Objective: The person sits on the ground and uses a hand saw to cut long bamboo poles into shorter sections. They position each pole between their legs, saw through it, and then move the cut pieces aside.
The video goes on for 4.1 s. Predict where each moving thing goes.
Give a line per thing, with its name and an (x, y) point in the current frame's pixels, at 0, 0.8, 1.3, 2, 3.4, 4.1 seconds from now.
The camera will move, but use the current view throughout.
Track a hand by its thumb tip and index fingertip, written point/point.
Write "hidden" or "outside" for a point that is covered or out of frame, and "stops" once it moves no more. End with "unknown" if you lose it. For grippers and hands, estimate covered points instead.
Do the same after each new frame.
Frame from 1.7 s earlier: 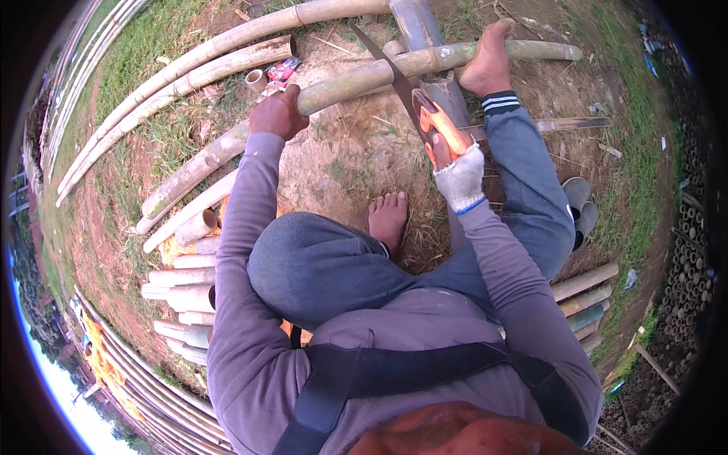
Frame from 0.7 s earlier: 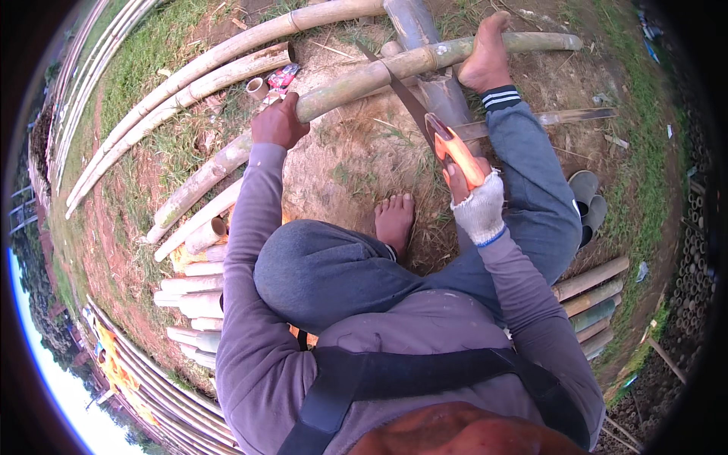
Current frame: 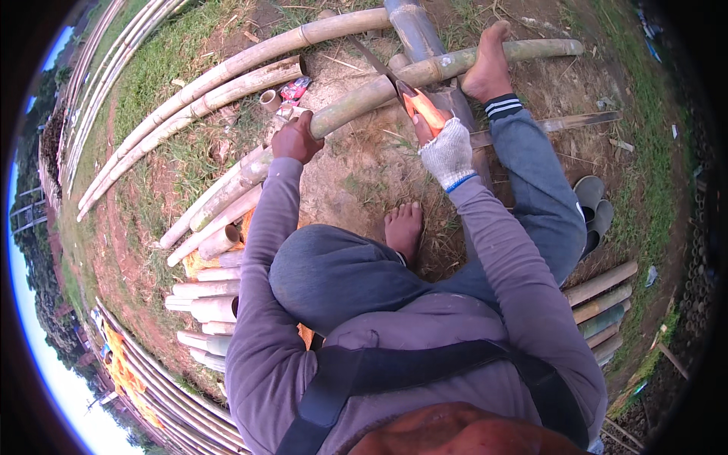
hand saw with orange handle: (403, 89) (423, 142) (410, 147) stops
greenish bamboo pole: (314, 125) (309, 124) (250, 225) stops
short pale bamboo section: hidden hidden (485, 62) (547, 69) (577, 324) (598, 315)
left hand: (320, 140)/(310, 120) (314, 142)/(304, 122) (355, 134)/(344, 98) (509, 99)/(471, 82) (485, 181)/(492, 154) (346, 180)/(344, 179)
right hand: (418, 123)/(433, 124) (433, 194)/(443, 179) (440, 222)/(449, 201) (534, 158)/(512, 153) (524, 328)/(547, 335) (585, 249)/(594, 246)

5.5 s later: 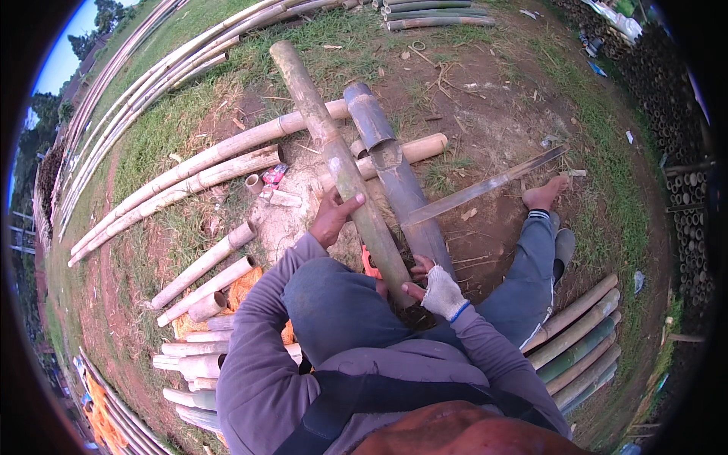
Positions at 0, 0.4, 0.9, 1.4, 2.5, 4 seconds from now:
greenish bamboo pole: (341, 165) (375, 168) (404, 167) (432, 193) (446, 121) (438, 129)
left hand: (361, 195)/(358, 186) (387, 197)/(385, 187) (332, 166)/(301, 129) (326, 227)/(322, 197) (430, 199)/(425, 182) (420, 158)/(415, 136)
right hand: (402, 290)/(416, 257) (392, 290)/(406, 257) (495, 260)/(501, 222) (525, 209)/(540, 183) (527, 247)/(537, 242) (538, 251)/(550, 244)

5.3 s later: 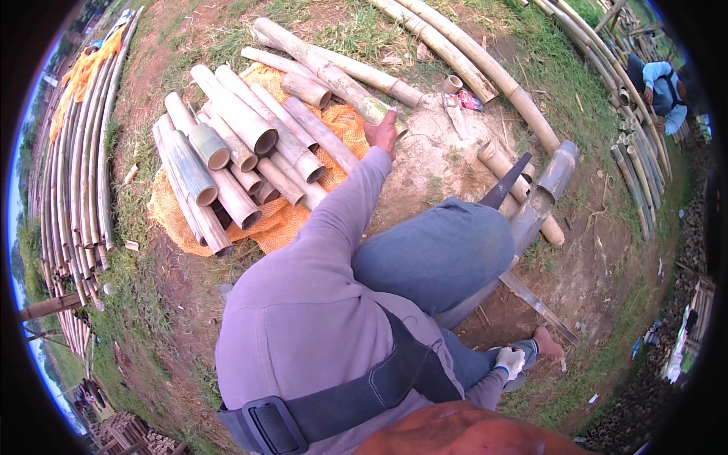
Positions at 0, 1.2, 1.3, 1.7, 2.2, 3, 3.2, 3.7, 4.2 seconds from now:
left hand: (392, 110)/(376, 113) (504, 173)/(508, 157) (528, 198)/(544, 181) (511, 260)/(537, 260) (496, 235)/(513, 225) stops

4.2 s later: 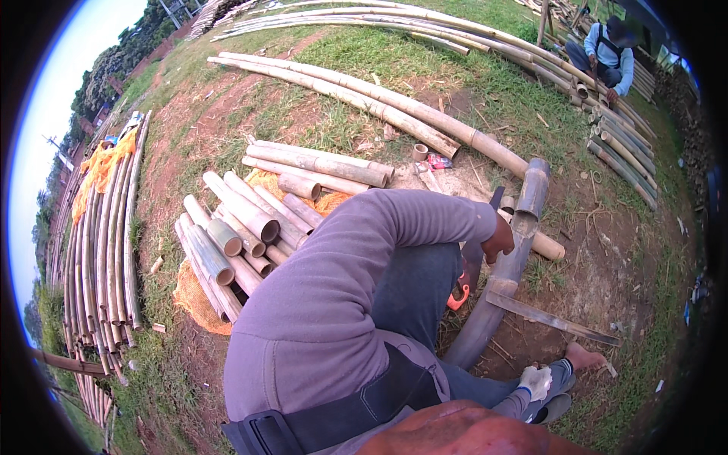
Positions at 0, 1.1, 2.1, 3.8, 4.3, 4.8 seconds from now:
long tan bamboo pole: (345, 94) (345, 94) (345, 94) (345, 94) (370, 103) (367, 110)
left hand: (486, 265)/(501, 253) (480, 263)/(498, 249) (479, 261)/(495, 249) (451, 203)/(447, 192) (437, 160)/(449, 142) (427, 162)/(437, 149)
right hand: (536, 367)/(543, 369) (533, 366)/(539, 369) (532, 365)/(536, 369) (530, 374)/(537, 375) (526, 376)/(533, 377) (520, 375)/(528, 375)

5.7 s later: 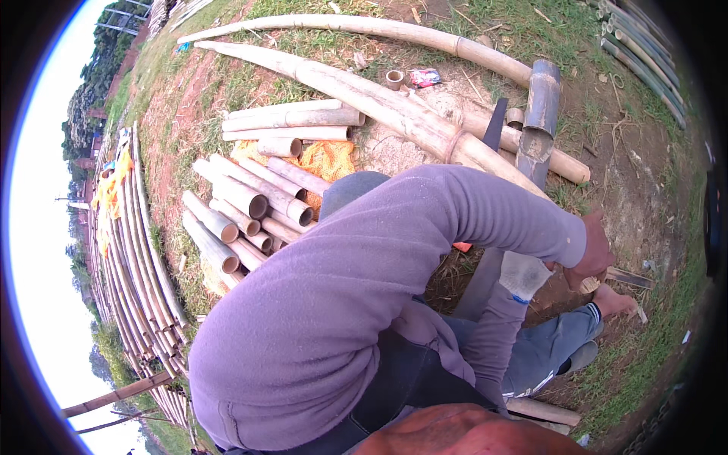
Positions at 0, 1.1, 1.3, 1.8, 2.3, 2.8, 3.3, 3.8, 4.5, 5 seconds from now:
long tan bamboo pole: (404, 116) (519, 156) (538, 141) (565, 153) (601, 180) stops
thin flat bamboo strip: (626, 276) (626, 276) (626, 276) (616, 287) (661, 243) (673, 218) (670, 225) (667, 224) (662, 217) (670, 214)
left hand: (564, 281)/(592, 260) (485, 164)/(503, 138) (517, 155)/(530, 124) (513, 179)/(528, 155) (550, 224)/(556, 209) (594, 182)/(599, 163) (614, 181)/(618, 163) (618, 188)/(620, 170) (618, 183)/(619, 165) (611, 176)/(612, 157)
right hand: (549, 244)/(548, 222) (651, 264)/(644, 264) (622, 255)/(629, 272) (581, 262)/(578, 265) (631, 227)/(626, 222) (558, 318)/(573, 322) (554, 326)/(568, 339) stops

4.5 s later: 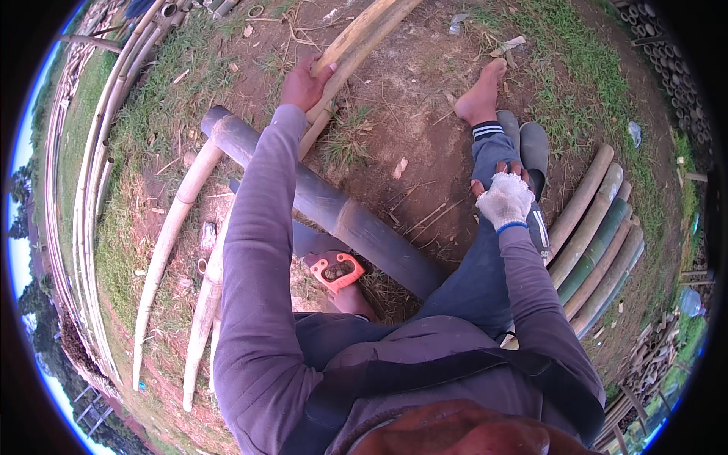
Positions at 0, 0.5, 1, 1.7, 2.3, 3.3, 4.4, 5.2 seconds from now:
hand saw with orange handle: (312, 242) (312, 242) (312, 242) (312, 242) (318, 255) (392, 156) (362, 131) (401, 143)
long tan bamboo pole: (321, 102) (321, 102) (321, 102) (321, 102) (321, 102) (321, 102) (321, 102) (265, 159)
thin flat bamboo strip: (362, 27) (375, 4) (360, 27) (347, 41) (339, 51) (329, 63) (335, 59) (467, 89)
left hand: (336, 65)/(320, 54) (331, 67)/(314, 59) (339, 66)/(326, 59) (322, 74)/(311, 65) (321, 77)/(310, 63) (319, 77)/(311, 65) (321, 73)/(313, 59) (299, 177)/(274, 143)
right hand: (479, 185)/(504, 166) (481, 180)/(506, 160) (491, 178)/(513, 158) (410, 237)/(405, 217) (361, 304)/(357, 294) (432, 211)/(440, 195) (394, 174)/(399, 163) (431, 202)/(439, 188)

